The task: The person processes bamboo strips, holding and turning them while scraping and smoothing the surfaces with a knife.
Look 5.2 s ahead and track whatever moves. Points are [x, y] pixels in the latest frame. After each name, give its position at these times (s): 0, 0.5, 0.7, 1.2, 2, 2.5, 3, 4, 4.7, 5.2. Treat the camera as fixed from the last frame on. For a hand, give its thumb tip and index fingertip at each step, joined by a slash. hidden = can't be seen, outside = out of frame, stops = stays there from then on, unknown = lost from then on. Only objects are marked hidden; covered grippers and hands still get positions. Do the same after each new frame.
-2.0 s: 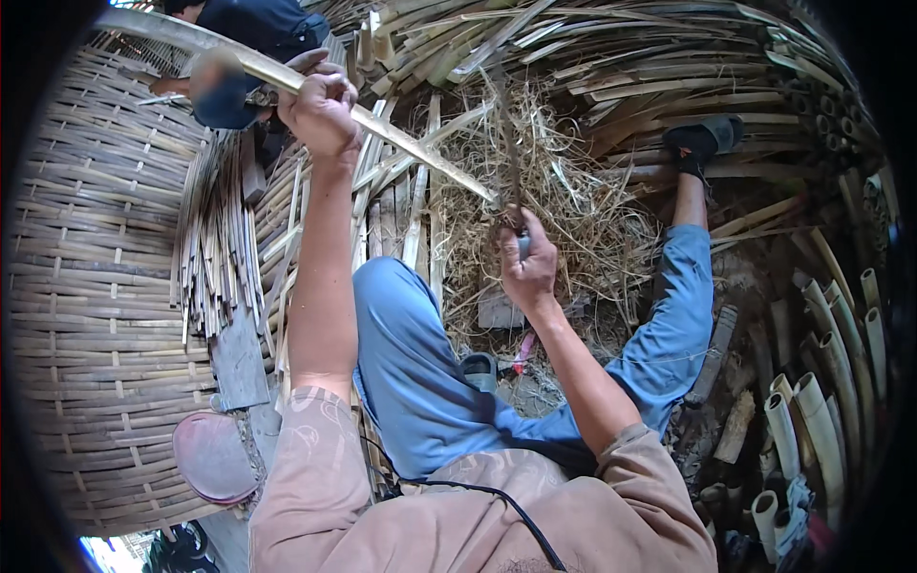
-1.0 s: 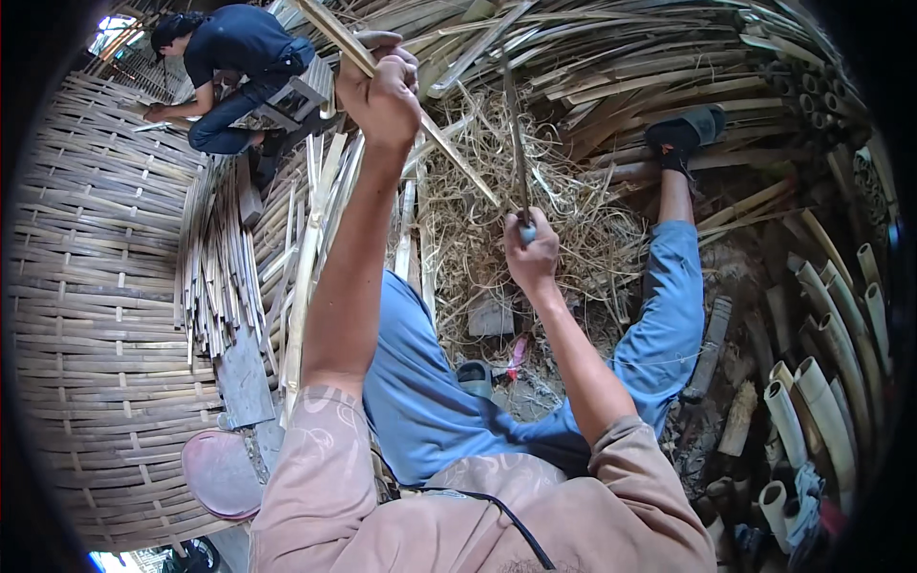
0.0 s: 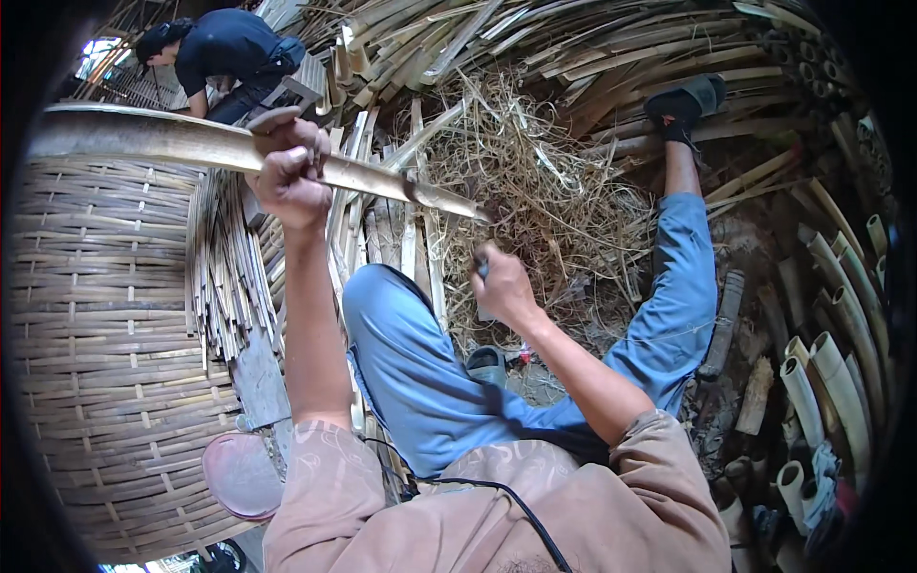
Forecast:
long split bamboo strip: [287, 160] [294, 157] [291, 153] [291, 153] [265, 188] [275, 177] [278, 176] [271, 186] [286, 165] [277, 153]
long-bladed knife: [456, 232] [473, 234] [477, 228] [476, 242] [408, 233] [485, 244] [478, 243] [392, 232] [462, 249] [465, 236]
left hand: [290, 153]/[290, 113] [285, 152]/[286, 111] [289, 143]/[294, 100] [274, 145]/[280, 104] [264, 168]/[251, 157] [266, 151]/[259, 147] [254, 151]/[248, 148] [264, 180]/[260, 144] [271, 162]/[270, 124] [272, 146]/[275, 108]
right hand: [481, 270]/[483, 259] [479, 275]/[482, 269] [492, 280]/[495, 273] [483, 281]/[485, 277] [445, 290]/[451, 280] [495, 294]/[493, 286] [482, 288]/[485, 280] [418, 273]/[423, 264] [469, 280]/[475, 275] [482, 280]/[487, 272]

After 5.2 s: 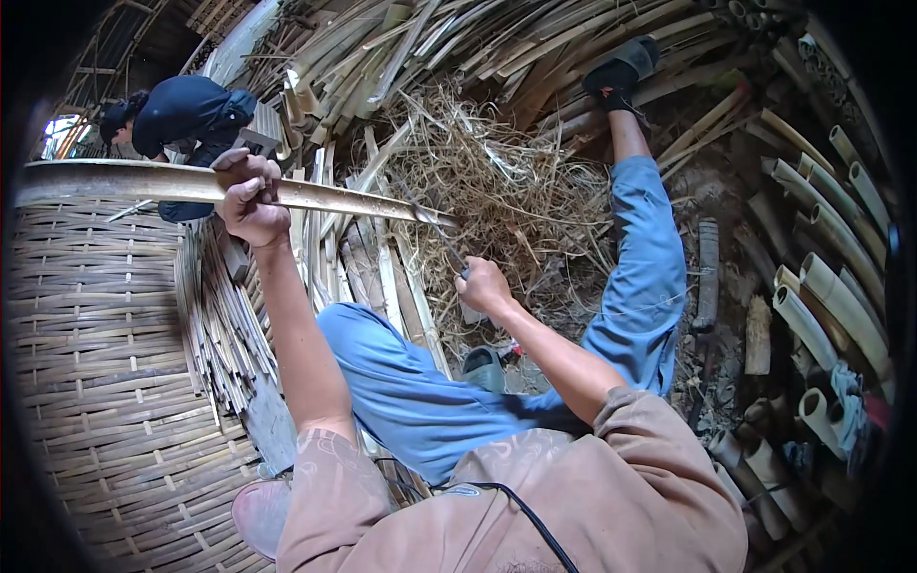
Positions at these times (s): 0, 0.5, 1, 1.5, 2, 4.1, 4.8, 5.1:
long split bamboo strip: [255, 189] [284, 152] [288, 131] [284, 235] [255, 264] [268, 98] [252, 82] [245, 103]
long-bladed knife: [446, 242] [500, 257] [514, 254] [511, 248] [511, 245] [415, 161] outside [493, 191]
left hand: [250, 183]/[248, 149] [371, 183]/[344, 185] [298, 164]/[292, 149] [226, 310]/[225, 278] [205, 297]/[212, 270] [236, 18]/[237, 19] [175, 17]/[170, 17] [180, 67]/[169, 74]
right hand: [470, 281]/[473, 273] [509, 295]/[517, 293] [527, 289]/[534, 288] [524, 287]/[530, 287] [524, 284]/[530, 284] [471, 236]/[466, 234] [437, 114]/[439, 111] [499, 248]/[505, 254]

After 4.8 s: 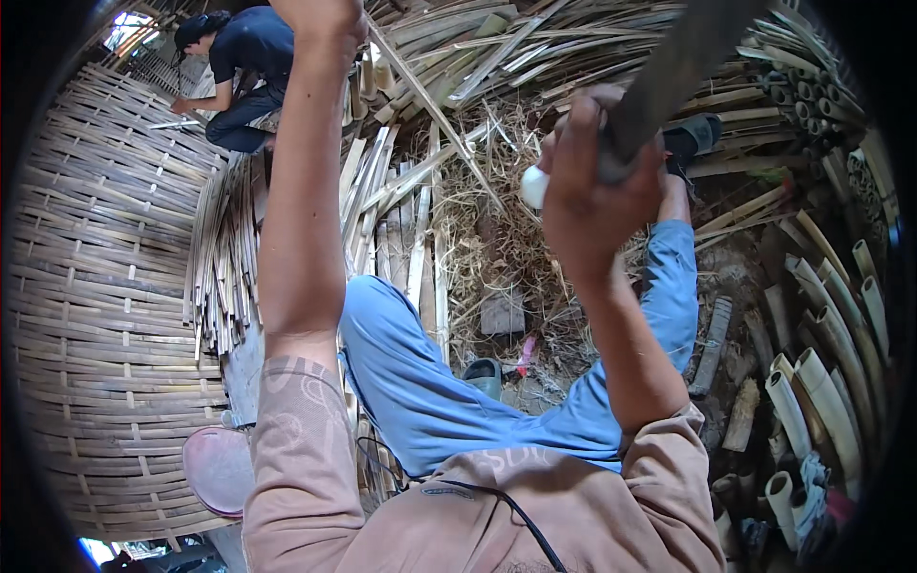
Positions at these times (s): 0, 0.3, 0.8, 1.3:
long split bamboo strip: [375, 37] [351, 55] [357, 76] [343, 98]
long-bladed knife: [673, 72] [539, 213] [479, 197] [461, 216]
left hand: outside outside [285, 7]/outside [252, 45]/[246, 29]
right hand: [545, 129]/[546, 128] [531, 266]/[534, 274] [495, 264]/[498, 259] [483, 266]/[484, 259]

